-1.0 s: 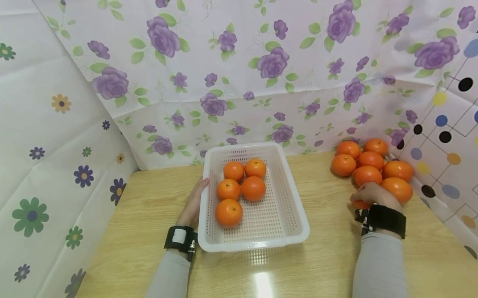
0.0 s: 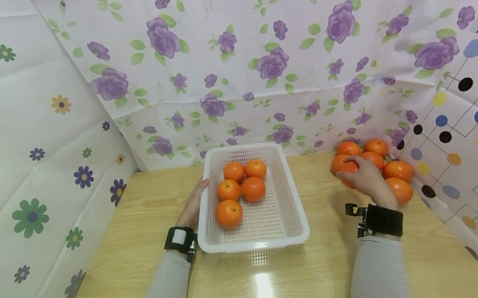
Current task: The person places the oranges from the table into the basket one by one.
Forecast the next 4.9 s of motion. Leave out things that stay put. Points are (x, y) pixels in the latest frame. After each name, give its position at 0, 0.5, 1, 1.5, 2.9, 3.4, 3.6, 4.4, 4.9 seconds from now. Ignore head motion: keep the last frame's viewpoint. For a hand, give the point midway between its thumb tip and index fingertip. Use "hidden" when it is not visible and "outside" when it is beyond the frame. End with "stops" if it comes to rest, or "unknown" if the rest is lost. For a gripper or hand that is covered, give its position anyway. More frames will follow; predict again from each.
reddish orange: (350, 174) (348, 165) (337, 162) (325, 163) (281, 169) (268, 176) (262, 180) (252, 198) (250, 205)
right hand: (335, 168) (335, 156) (322, 154) (311, 156) (266, 167) (254, 176) (250, 180) (241, 201) (242, 210)

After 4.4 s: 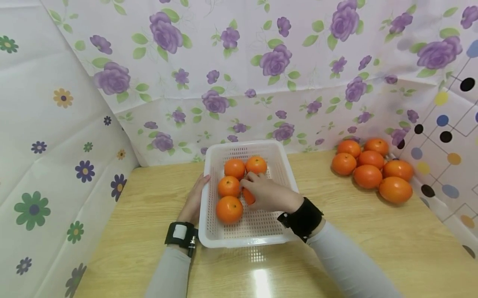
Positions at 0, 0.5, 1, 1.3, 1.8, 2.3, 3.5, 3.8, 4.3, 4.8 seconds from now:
reddish orange: (252, 195) (251, 202) (251, 203) (252, 204) (253, 209) (257, 211) (262, 211) stops
right hand: (242, 197) (243, 207) (244, 204) (242, 204) (242, 209) (242, 208) (249, 199) (248, 193) (260, 170) (291, 147)

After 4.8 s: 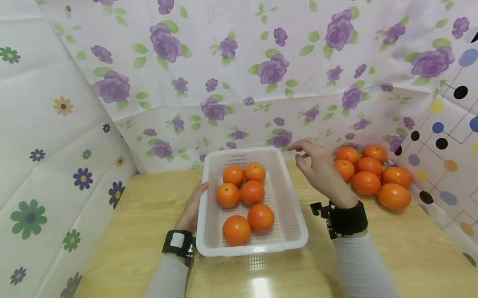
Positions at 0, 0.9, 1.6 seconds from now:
right hand: (289, 153) (365, 147) (388, 165)

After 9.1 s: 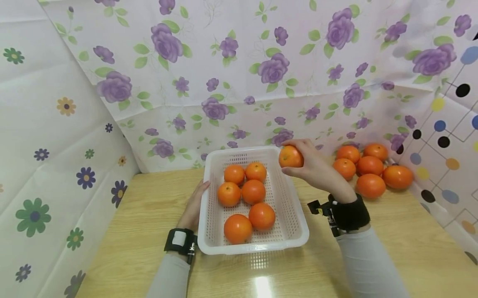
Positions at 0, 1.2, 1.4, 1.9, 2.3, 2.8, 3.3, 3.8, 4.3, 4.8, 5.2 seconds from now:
yellowish orange: (291, 158) (254, 174) (249, 181) (242, 192) (239, 198) (237, 203) (236, 204) (241, 209) stops
right hand: (280, 157) (244, 175) (240, 181) (233, 193) (230, 200) (230, 206) (229, 207) (232, 209) stops

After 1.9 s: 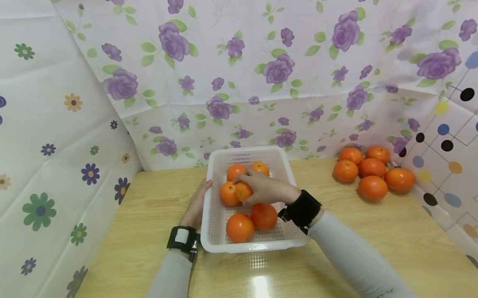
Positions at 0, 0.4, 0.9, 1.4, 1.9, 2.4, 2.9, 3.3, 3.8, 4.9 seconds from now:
yellowish orange: (245, 191) (242, 197) (240, 202) (239, 203) (244, 208) stops
right hand: (236, 192) (233, 199) (233, 205) (232, 206) (235, 208) (236, 208) (236, 207) (236, 206) (237, 201) (279, 156)

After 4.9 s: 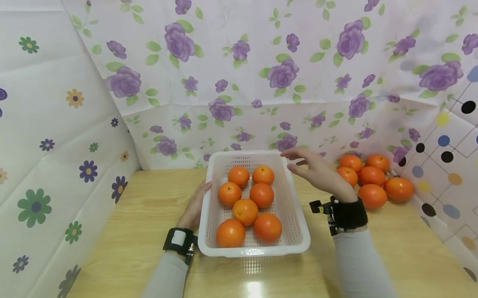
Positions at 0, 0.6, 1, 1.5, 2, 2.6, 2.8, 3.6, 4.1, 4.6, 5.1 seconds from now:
reddish orange: (372, 196) (372, 196) (372, 196) (372, 196) (372, 196) (372, 196) (372, 196) (371, 195) (371, 194) (374, 191) (371, 179)
right hand: (281, 160) (322, 150) (357, 149) (377, 154) (378, 162) (368, 174) (365, 177) (358, 184) (358, 185) (361, 180) (359, 168)

